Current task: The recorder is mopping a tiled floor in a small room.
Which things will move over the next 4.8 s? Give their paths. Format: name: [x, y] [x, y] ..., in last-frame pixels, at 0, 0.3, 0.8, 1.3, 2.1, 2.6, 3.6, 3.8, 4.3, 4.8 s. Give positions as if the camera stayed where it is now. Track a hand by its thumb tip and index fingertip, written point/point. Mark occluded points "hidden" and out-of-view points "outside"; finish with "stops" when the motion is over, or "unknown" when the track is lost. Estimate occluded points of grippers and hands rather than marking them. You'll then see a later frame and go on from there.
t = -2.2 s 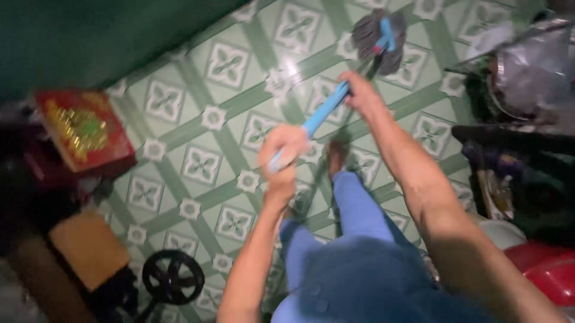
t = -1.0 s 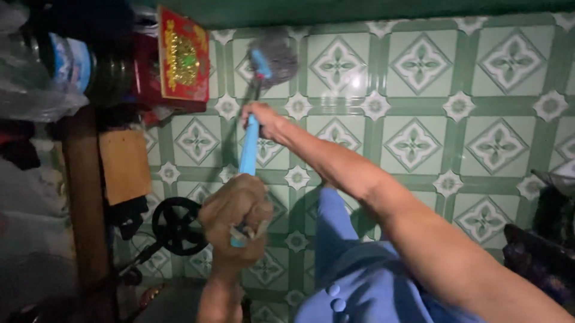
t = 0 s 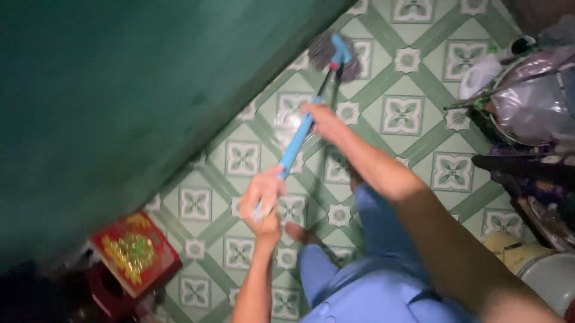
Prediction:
mop with blue handle and gray string head: [311, 115] [430, 26] [468, 25] [308, 179] [416, 231] [429, 159] outside outside [472, 279] [497, 292]
left hand: [271, 184]/[277, 190] [450, 27]/[436, 43] [498, 17]/[472, 39] [313, 290]/[306, 300] outside [453, 230]/[443, 238] outside outside outside outside
right hand: [300, 108]/[305, 109] [407, 29]/[408, 31] [430, 38]/[434, 40] [288, 161]/[294, 165] [392, 210]/[386, 211] [400, 136]/[401, 138] outside [345, 311]/[351, 315] [438, 224]/[440, 224] [465, 236]/[467, 234]

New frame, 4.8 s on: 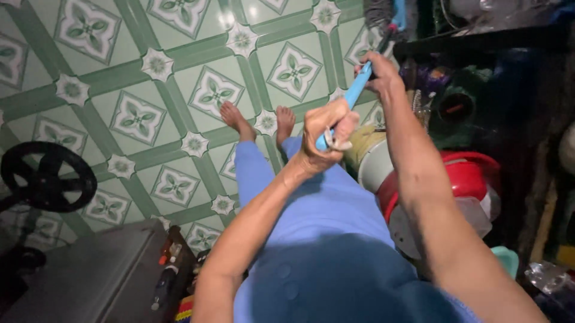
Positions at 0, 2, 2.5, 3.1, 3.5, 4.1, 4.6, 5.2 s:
mop with blue handle and gray string head: [367, 70] [204, 148] [284, 131] [80, 286] [81, 301] [241, 189] outside outside
right hand: [360, 56]/[362, 57] [196, 147]/[198, 142] [290, 103]/[291, 107] [138, 209]/[142, 207] [177, 226]/[173, 217] [257, 138]/[257, 140] [107, 273]/[100, 262] outside

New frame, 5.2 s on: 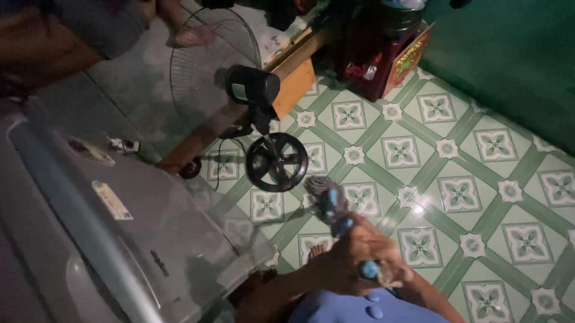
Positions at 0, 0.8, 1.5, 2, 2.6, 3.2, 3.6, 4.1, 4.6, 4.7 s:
mop with blue handle and gray string head: [345, 224] [376, 114] [392, 114] [417, 204] [352, 138] [365, 147] [404, 221] [365, 191] [370, 183] [392, 200]
left hand: [383, 267]/[378, 260] [421, 132]/[414, 132] [429, 114]/[409, 114] [400, 159]/[399, 156] [368, 134]/[352, 143] [379, 142]/[360, 143] [384, 195]/[392, 192] [368, 172]/[360, 177] [433, 220]/[413, 210] [451, 239]/[431, 225]
right hand: [354, 228]/[338, 206] [367, 119]/[361, 124] [382, 125]/[381, 133] [410, 206]/[405, 210] [346, 146]/[344, 149] [364, 161]/[359, 157] [400, 223]/[398, 222] [347, 210]/[351, 202] [357, 214]/[359, 207] [378, 225]/[379, 219]

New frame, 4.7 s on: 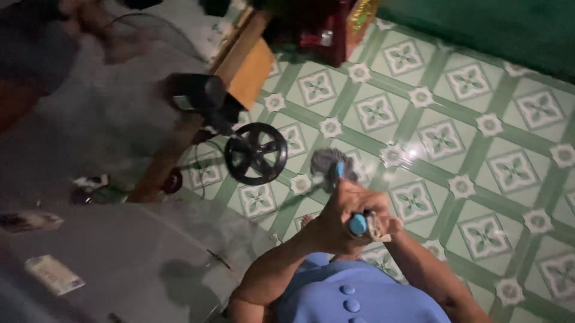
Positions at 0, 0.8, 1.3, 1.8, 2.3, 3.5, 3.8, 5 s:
mop with blue handle and gray string head: [344, 187] [445, 263] [352, 154] [301, 85] [396, 110] [307, 105] [291, 96] [394, 157]
left hand: [389, 227]/[370, 216] [437, 251]/[430, 255] [363, 170]/[343, 168] [308, 91]/[295, 96] [368, 94]/[370, 91] [316, 95]/[311, 104] [292, 90]/[288, 95] [399, 68]/[383, 76]
right hand: [344, 208]/[345, 202] [434, 252]/[431, 254] [344, 157]/[346, 161] [298, 101]/[306, 104] [380, 118]/[380, 121] [297, 120]/[300, 122] [283, 111]/[287, 114] [378, 166]/[375, 173]

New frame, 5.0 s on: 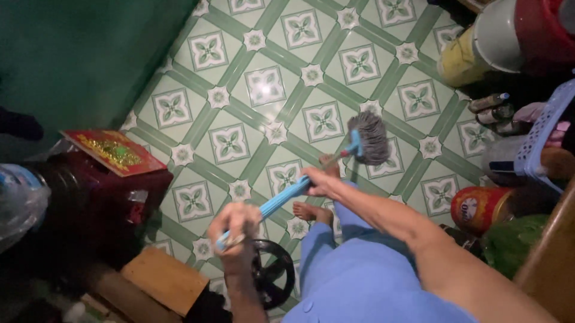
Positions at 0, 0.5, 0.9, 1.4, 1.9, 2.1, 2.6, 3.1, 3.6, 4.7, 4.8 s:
mop with blue handle and gray string head: [305, 181] [237, 216] [283, 237] [355, 217] [258, 222] [175, 208] [100, 136] [231, 126] [357, 152] [118, 9] [127, 5]
left hand: [231, 221]/[235, 233] [256, 290]/[257, 296] [313, 275]/[306, 290] [354, 253]/[353, 254] [215, 295]/[215, 294] [101, 296]/[113, 294] [42, 179]/[49, 184] [109, 131]/[125, 151] [313, 121]/[304, 131] outside outside
right hand: [300, 173]/[308, 177] [233, 212]/[234, 207] [283, 217]/[280, 219] [345, 191]/[342, 193] [266, 199]/[272, 202] [197, 196]/[202, 197] [128, 142]/[135, 142] [244, 131]/[251, 136] [353, 154]/[353, 159] [128, 44]/[132, 47] [136, 34]/[139, 38]

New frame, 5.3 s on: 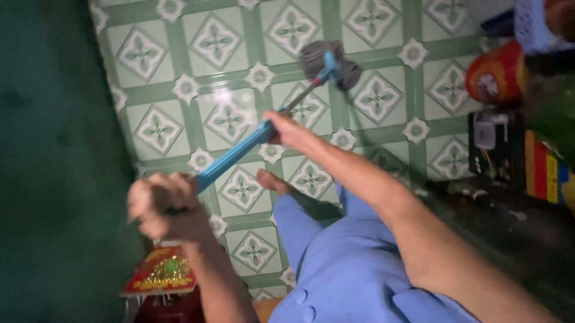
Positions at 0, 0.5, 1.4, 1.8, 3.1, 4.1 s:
mop with blue handle and gray string head: [270, 127] [427, 114] [286, 150] [199, 227] [256, 203] [180, 307]
left hand: [143, 195]/[160, 206] [401, 92]/[394, 115] [225, 279]/[245, 288] outside outside unknown
right hand: [263, 114]/[267, 121] [412, 107]/[409, 114] [277, 137]/[281, 139] [202, 213]/[206, 211] [270, 176]/[277, 175] [171, 314]/[180, 312]

